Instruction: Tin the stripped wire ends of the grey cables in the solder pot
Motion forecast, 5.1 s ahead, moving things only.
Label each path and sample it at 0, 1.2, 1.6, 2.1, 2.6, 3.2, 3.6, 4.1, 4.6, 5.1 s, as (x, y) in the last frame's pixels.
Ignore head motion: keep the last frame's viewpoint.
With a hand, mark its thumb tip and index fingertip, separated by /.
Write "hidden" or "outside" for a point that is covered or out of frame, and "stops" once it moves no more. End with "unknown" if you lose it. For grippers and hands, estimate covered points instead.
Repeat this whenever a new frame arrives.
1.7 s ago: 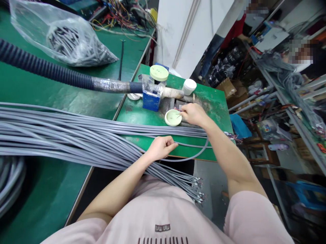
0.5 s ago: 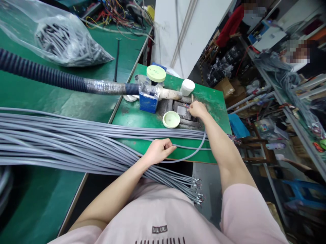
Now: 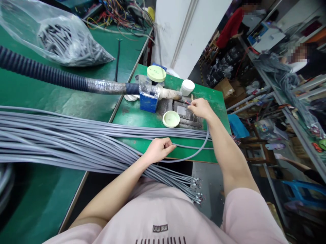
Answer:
grey cable with stripped wire ends: (195, 155) (194, 156) (193, 155) (196, 159) (200, 174) (202, 168) (199, 181) (199, 189) (196, 196) (192, 194)
left hand: (176, 146)/(169, 151) (176, 146)/(169, 150) (175, 146)/(169, 151) (175, 146)/(169, 150) (191, 148)/(187, 146) (197, 159)/(198, 152) (197, 160)/(198, 163) (204, 175)/(202, 176) (200, 176)/(201, 177) (196, 171)/(196, 171)
right hand: (188, 107)/(190, 111) (190, 109)/(191, 113) (189, 110)/(189, 111) (190, 112)/(193, 117) (190, 144)/(190, 151) (201, 157)/(198, 147) (200, 158)/(195, 153) (213, 143)/(208, 154) (200, 160)/(194, 162) (211, 141)/(209, 150)

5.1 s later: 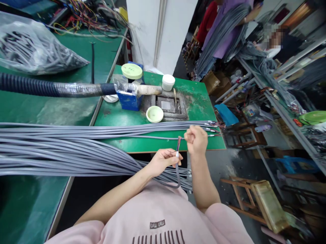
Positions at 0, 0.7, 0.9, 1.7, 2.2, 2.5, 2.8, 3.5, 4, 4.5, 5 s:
grey cable with stripped wire ends: (179, 180) (178, 176) (179, 176) (179, 174) (180, 175) (180, 175) (180, 172) (179, 170) (213, 164) (216, 170) (189, 167)
left hand: (180, 158)/(181, 158) (177, 153)/(179, 153) (177, 150)/(178, 151) (171, 144)/(174, 144) (175, 147)/(177, 149) (174, 147)/(177, 147) (170, 142)/(173, 142) (162, 132)/(163, 135) (169, 165)/(175, 157) (177, 159)/(181, 153) (171, 148)/(172, 146)
right hand: (190, 127)/(190, 137) (177, 139)/(178, 148) (180, 140)/(180, 150) (180, 148)/(177, 144) (174, 133)/(174, 136) (175, 133)/(176, 136) (177, 138)/(173, 137) (162, 149)/(157, 143) (223, 115)/(216, 109) (242, 104)/(224, 100) (194, 107)/(185, 108)

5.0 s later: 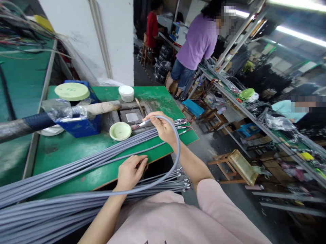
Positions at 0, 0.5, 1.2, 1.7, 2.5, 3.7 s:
grey cable with stripped wire ends: (166, 176) (150, 174) (148, 176) (146, 179) (147, 154) (155, 169)
left hand: (148, 160)/(149, 158) (148, 160)/(149, 159) (148, 160)/(149, 159) (148, 160)/(149, 159) (148, 160)/(148, 159) (149, 212)/(168, 205)
right hand: (153, 117)/(147, 119) (128, 116)/(126, 119) (115, 120)/(116, 124) (113, 124)/(115, 125) (145, 97)/(144, 101) (145, 105)/(142, 107)

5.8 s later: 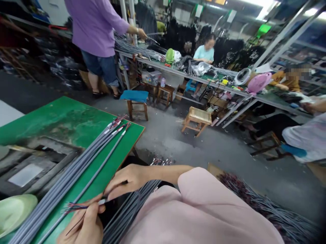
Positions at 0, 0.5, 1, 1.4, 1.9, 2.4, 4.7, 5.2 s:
grey cable with stripped wire ends: (111, 198) (113, 203) (114, 206) (109, 204) (99, 210) (102, 205) hidden hidden
right hand: (109, 198)/(104, 195) (113, 211)/(113, 210) (111, 217)/(117, 214) (104, 211)/(119, 207) (98, 214)/(115, 209) (100, 209)/(117, 204) (102, 201)/(113, 190) (109, 200)/(110, 194)

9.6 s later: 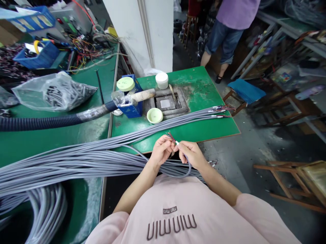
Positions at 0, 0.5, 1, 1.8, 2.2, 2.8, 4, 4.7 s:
grey cable with stripped wire ends: (176, 176) (177, 174) (177, 177) (182, 174) (183, 175) (183, 178) (174, 179) (176, 171)
left hand: (171, 141)/(170, 141) (175, 138)/(172, 139) (175, 135)/(172, 142) (174, 130)/(171, 132) (174, 131)/(172, 133) (178, 138)/(176, 137) (175, 133)/(175, 133) (176, 138)/(176, 139)
right hand: (178, 145)/(173, 151) (178, 143)/(177, 152) (180, 142)/(176, 150) (177, 138)/(175, 146) (180, 136)/(174, 143) (184, 137)/(181, 143) (179, 138)/(178, 146) (176, 136)/(172, 134)

